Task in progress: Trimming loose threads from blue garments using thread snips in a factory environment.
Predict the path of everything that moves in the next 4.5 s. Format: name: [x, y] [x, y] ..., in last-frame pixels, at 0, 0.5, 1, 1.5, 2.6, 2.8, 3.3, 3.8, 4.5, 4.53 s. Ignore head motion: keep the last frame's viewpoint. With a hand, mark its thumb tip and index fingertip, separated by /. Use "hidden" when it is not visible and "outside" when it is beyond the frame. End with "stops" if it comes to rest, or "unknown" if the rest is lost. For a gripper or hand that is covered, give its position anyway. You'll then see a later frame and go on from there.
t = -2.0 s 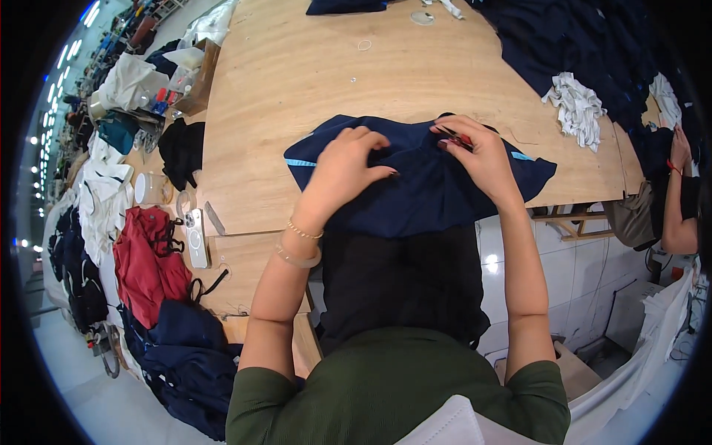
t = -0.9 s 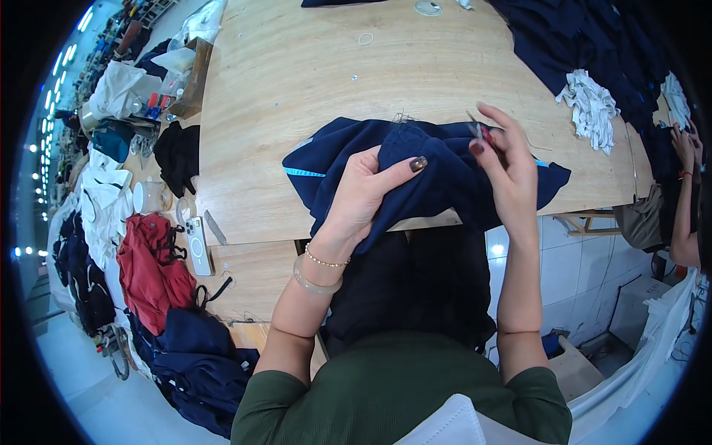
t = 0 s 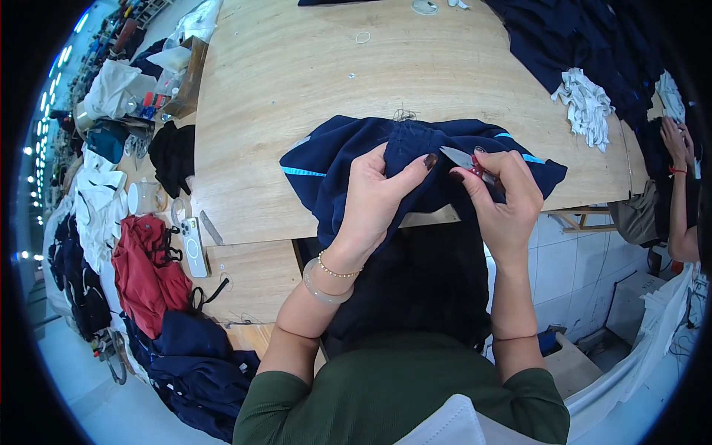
red-handled thread snips: [471, 165] [497, 169] [499, 137] [476, 180] [506, 126] [466, 175] [447, 187] [452, 196] [463, 184] [455, 187]
right hand: [456, 169]/[476, 161] [454, 173]/[473, 143] [474, 134]/[469, 132] [442, 174]/[442, 154] [488, 130]/[489, 126] [458, 181]/[466, 165] [435, 197]/[448, 176] [437, 192]/[430, 174] [442, 181]/[447, 167] [437, 186]/[440, 170]

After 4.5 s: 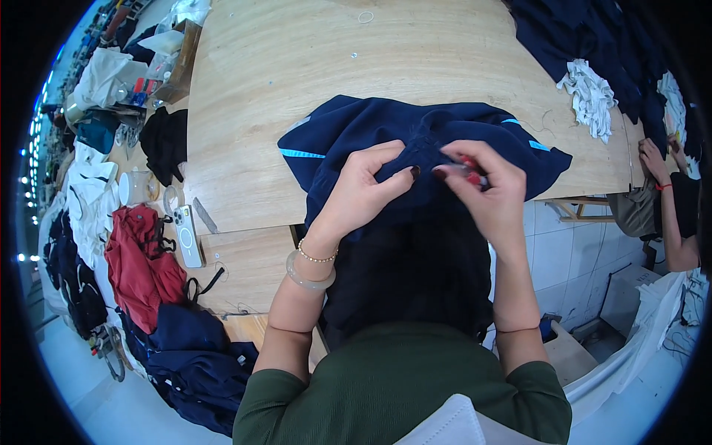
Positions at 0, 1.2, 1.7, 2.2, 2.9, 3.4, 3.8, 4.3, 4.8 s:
red-handled thread snips: [466, 171] [473, 132] [450, 169] [467, 160] [466, 127] [440, 132] [436, 132] [499, 142] [483, 146]
left hand: [413, 174]/[407, 173] [401, 159]/[389, 161] [403, 155]/[399, 159] [401, 147]/[389, 158] [403, 141]/[403, 138] [395, 130]/[394, 130] [395, 129]/[394, 130] [411, 142]/[412, 138] [421, 127]/[417, 126]
right hand: [447, 170]/[451, 153] [444, 135]/[442, 137] [434, 164]/[430, 140] [443, 161]/[443, 157] [454, 139]/[459, 131] [440, 139]/[447, 126] [440, 139]/[447, 127] [491, 150]/[501, 136] [476, 155]/[488, 139]

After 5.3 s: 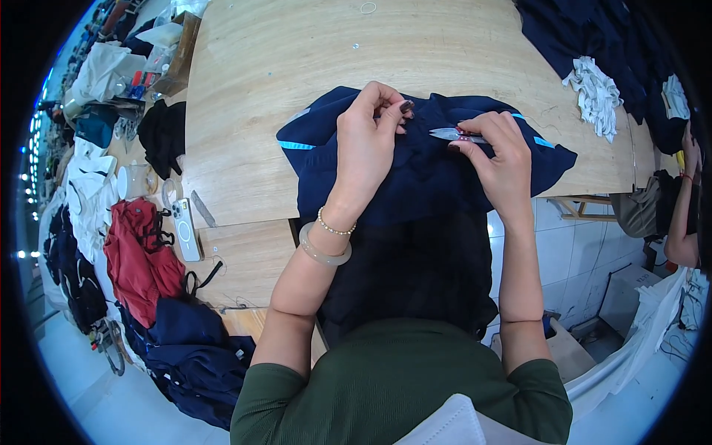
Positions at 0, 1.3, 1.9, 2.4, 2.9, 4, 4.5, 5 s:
navy shorts with light blue stripes: [423, 156] [422, 157] [421, 155] [420, 156] [421, 156] [418, 154] [393, 151] [395, 152]
red-handled thread snips: [458, 135] [439, 133] [463, 123] [457, 129] [441, 128] [503, 79] [481, 95] [457, 126]
left hand: [401, 104]/[403, 107] [405, 111]/[401, 112] [393, 138]/[395, 113] [393, 128]/[400, 121] [391, 120]/[395, 118] [282, 95]/[283, 98] [283, 148]/[284, 145] [332, 163]/[319, 144]
right hand: [457, 143]/[467, 131] [441, 139]/[449, 127] [459, 135]/[473, 119] [453, 139]/[466, 121] [442, 137]/[448, 120] [476, 82]/[472, 83] [483, 118]/[483, 116] [478, 108]/[480, 104]

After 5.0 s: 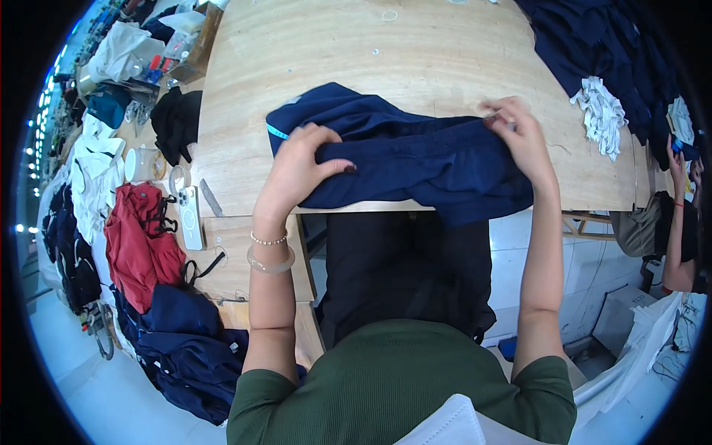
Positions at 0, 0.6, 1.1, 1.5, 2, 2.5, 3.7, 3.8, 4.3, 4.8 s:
red-handled thread snips: [467, 137] [439, 168] [437, 163] [439, 165] [437, 158] [438, 148] [431, 135] [429, 136] [431, 133] [524, 126]
left hand: [344, 164]/[333, 144] [399, 141]/[406, 128] [398, 142]/[407, 129] [398, 141]/[404, 128] [399, 142]/[406, 131] [411, 154]/[412, 138] unknown
right hand: [487, 121]/[489, 117] [440, 173]/[437, 179] [437, 166]/[435, 176] [438, 169]/[438, 179] [436, 164]/[441, 173] [438, 154]/[436, 164] [434, 142]/[439, 129] [433, 144]/[436, 130] [435, 141]/[439, 128] [510, 127]/[518, 117]

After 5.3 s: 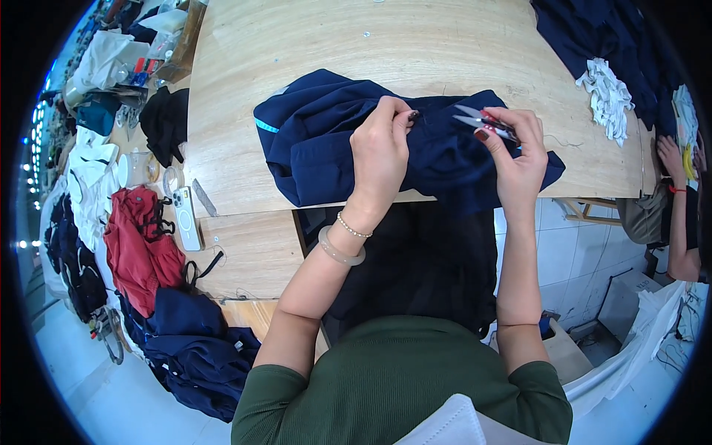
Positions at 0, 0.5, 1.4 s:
left hand: [407, 111]/[407, 113] [412, 123]/[407, 118] [426, 128]/[420, 122]

